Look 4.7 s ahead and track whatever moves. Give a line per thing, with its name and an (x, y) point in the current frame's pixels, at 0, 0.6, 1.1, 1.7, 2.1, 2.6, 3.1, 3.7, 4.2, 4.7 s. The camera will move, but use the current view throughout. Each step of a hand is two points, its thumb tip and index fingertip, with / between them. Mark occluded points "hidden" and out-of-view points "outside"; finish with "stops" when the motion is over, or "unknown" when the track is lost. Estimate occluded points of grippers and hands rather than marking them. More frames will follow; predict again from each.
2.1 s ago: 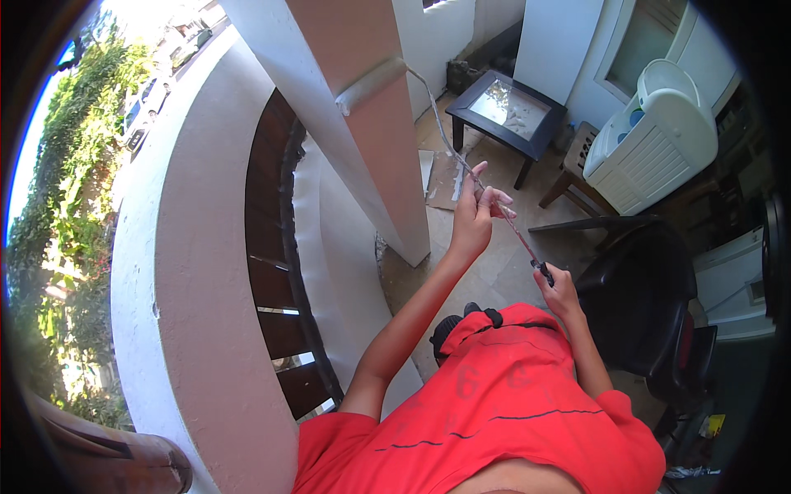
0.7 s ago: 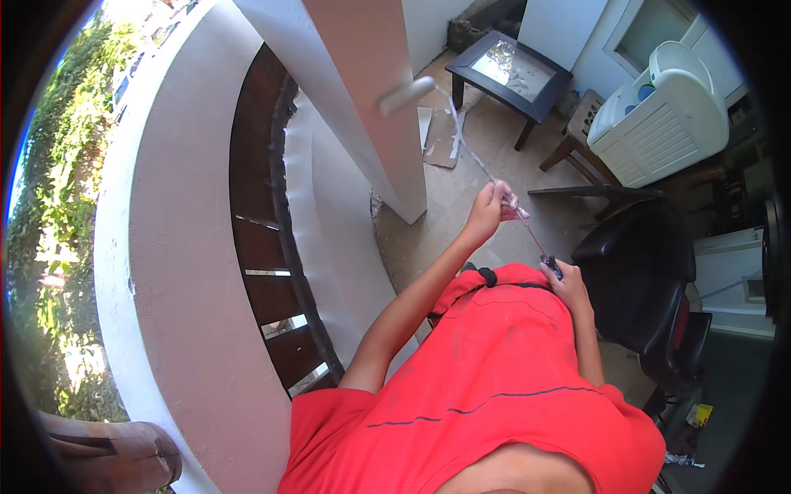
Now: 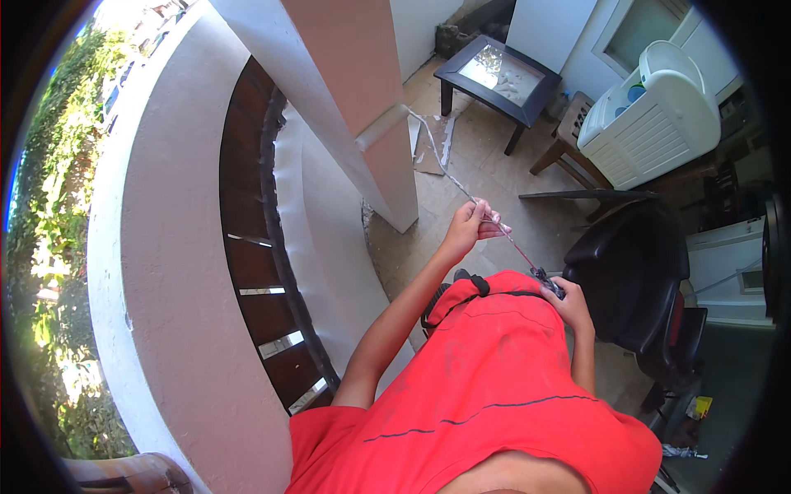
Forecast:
long-handled paint roller: (466, 194) (480, 176) (470, 198) (492, 132) (474, 102) (466, 226) (484, 139) (470, 211) (474, 175) (484, 121)
left hand: (482, 201)/(487, 215) (494, 184)/(502, 197) (482, 204)/(491, 214) (507, 145)/(516, 155) (474, 95)/(488, 108) (446, 205)/(457, 211) (475, 123)/(486, 135) (457, 191)/(465, 200) (468, 159)/(477, 170) (470, 96)/(488, 103)
right hand: (544, 290)/(549, 287) (554, 275)/(561, 277) (552, 286)/(559, 284) (559, 259)/(567, 255) (551, 252)/(558, 247) (547, 292)/(556, 289) (550, 268)/(557, 265) (553, 288)/(561, 285) (558, 277)/(567, 274) (554, 251)/(562, 247)

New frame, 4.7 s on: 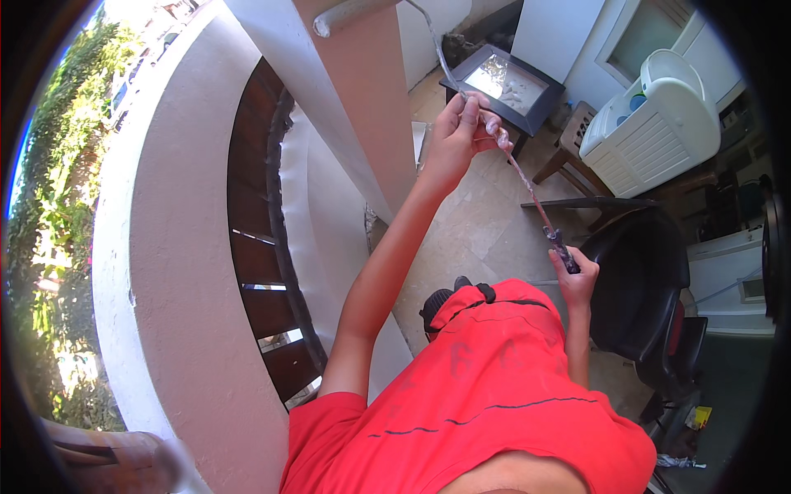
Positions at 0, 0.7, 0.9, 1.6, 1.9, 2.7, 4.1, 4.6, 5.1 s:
long-handled paint roller: (484, 123) (472, 213) (470, 204) (484, 142) (473, 213) (478, 163) (475, 167) (477, 144) (473, 173)
left hand: (471, 99)/(488, 106) (460, 197)/(469, 202) (460, 188)/(469, 196) (474, 127)/(484, 137) (461, 195)/(468, 199) (498, 169)/(490, 165) (481, 166)/(486, 169) (483, 146)/(487, 144) (482, 175)/(487, 174)
right hand: (552, 254)/(560, 250) (549, 293)/(559, 290) (553, 286)/(563, 284) (549, 260)/(555, 262) (549, 286)/(556, 283) (556, 275)/(562, 273) (553, 270)/(562, 271) (544, 258)/(551, 257) (551, 272)/(559, 273)

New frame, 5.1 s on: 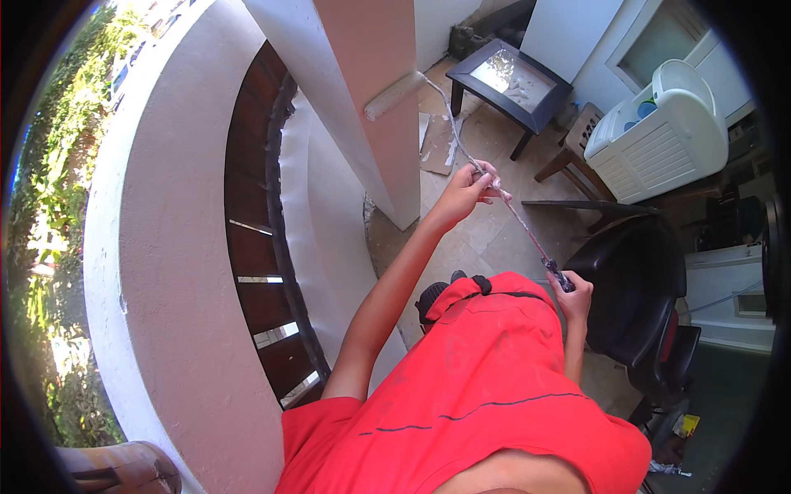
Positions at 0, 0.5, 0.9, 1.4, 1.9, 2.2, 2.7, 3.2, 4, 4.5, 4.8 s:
long-handled paint roller: (480, 170) (487, 142) (481, 144) (477, 169) (475, 169) (473, 161) (494, 145) (497, 131) (473, 195) (488, 154) (496, 139)
left hand: (489, 174)/(494, 173) (495, 145)/(500, 145) (490, 151)/(495, 151) (470, 153)/(472, 150) (452, 136)/(464, 140) (454, 135)/(466, 131) (485, 127)/(500, 134) (490, 110)/(502, 116) (468, 184)/(472, 180) (487, 142)/(493, 137) (493, 129)/(498, 127)
right hand: (552, 275)/(560, 276) (546, 260)/(553, 261) (543, 266)/(547, 267) (529, 271)/(536, 271) (533, 277)/(533, 270) (566, 280)/(546, 275) (618, 274)/(592, 265) (586, 262)/(581, 259) (563, 290)/(562, 291) (571, 271)/(568, 275) (579, 261)/(577, 262)

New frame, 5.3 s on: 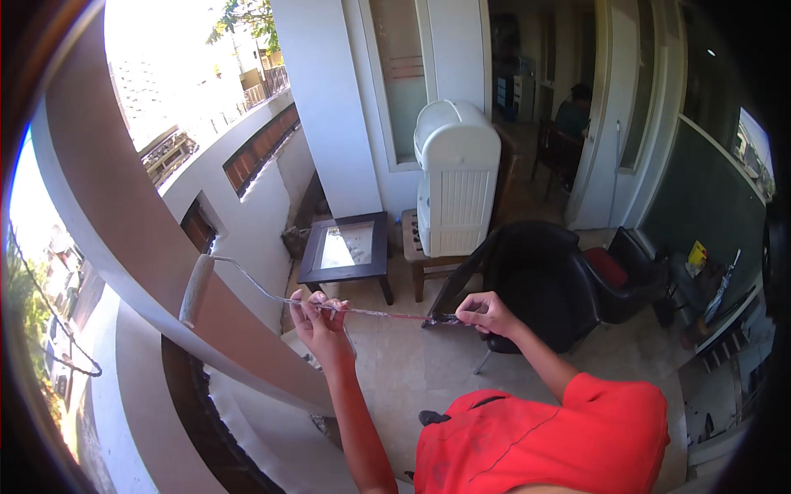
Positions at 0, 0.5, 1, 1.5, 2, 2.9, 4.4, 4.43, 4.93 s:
long-handled paint roller: (325, 308) (334, 328) (354, 351) (337, 335) (333, 346) (342, 351) (317, 340) (317, 342) (294, 311)
left hand: (305, 303)/(304, 291) (301, 317)/(299, 306) (338, 338)/(329, 331) (325, 328)/(326, 320) (324, 341)/(325, 335) (333, 346)/(345, 346) (318, 342)/(329, 342) (319, 343)/(330, 343) (292, 317)/(305, 319)
right hand: (460, 315)/(461, 318) (443, 359)/(439, 357) (465, 379)/(464, 377) (459, 375)/(458, 367) (451, 361)/(449, 351) (459, 361)/(459, 354) (429, 372)/(445, 369) (429, 371)/(446, 368) (412, 367)/(433, 365)

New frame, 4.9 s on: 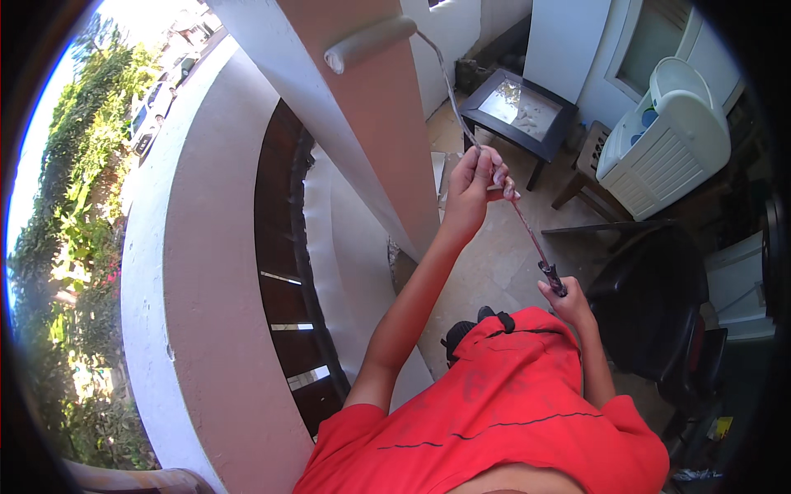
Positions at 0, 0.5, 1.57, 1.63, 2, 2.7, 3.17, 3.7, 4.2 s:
long-handled paint roller: (476, 146) (470, 174) (478, 141) (481, 142) (476, 144) (469, 180) (471, 185) (470, 186) (469, 179)
left hand: (485, 155)/(497, 167) (478, 181)/(491, 191) (487, 145)/(501, 159) (489, 145)/(503, 158) (483, 149)/(498, 159) (476, 183)/(488, 193) (480, 190)/(489, 201) (479, 190)/(488, 203) (478, 183)/(487, 196)
right hand: (542, 286)/(558, 298) (531, 297)/(545, 310) (586, 277)/(574, 281) (585, 278)/(572, 281) (570, 284)/(560, 284) (560, 293)/(548, 302) (568, 297)/(554, 303) (568, 297)/(554, 304) (564, 295)/(550, 298)

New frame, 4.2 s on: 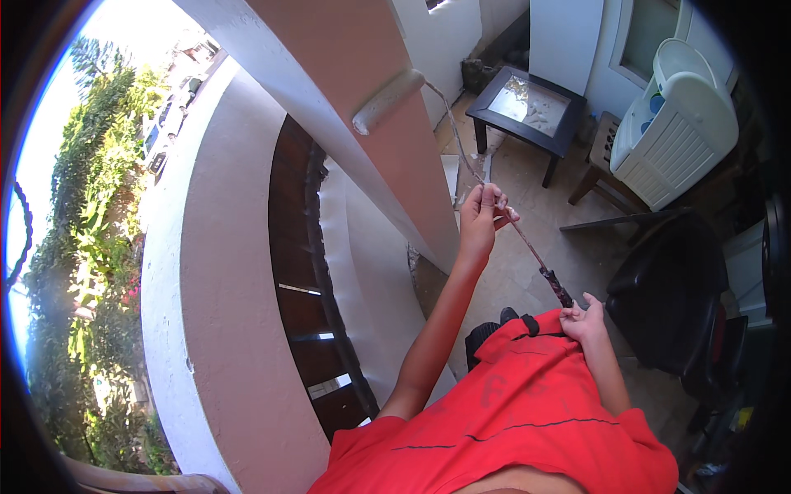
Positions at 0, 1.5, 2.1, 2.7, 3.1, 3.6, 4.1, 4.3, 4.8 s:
long-handled paint roller: (481, 182) (460, 142) (469, 157) (474, 175) (473, 161) (463, 128) (471, 179) (478, 196) (482, 191)
left hand: (488, 185)/(499, 198) (468, 144)/(483, 150) (475, 160)/(489, 172) (481, 177)/(489, 172) (478, 167)/(481, 155) (471, 134)/(473, 121) (484, 187)/(487, 181) (488, 204)/(491, 199) (489, 195)/(493, 192)
right hand: (584, 292)/(569, 297) (564, 279)/(558, 280) (566, 281)/(562, 282) (572, 280)/(567, 281) (571, 282)/(566, 283) (575, 274)/(566, 275) (570, 278)/(562, 281) (577, 283)/(572, 287) (578, 290)/(573, 290)

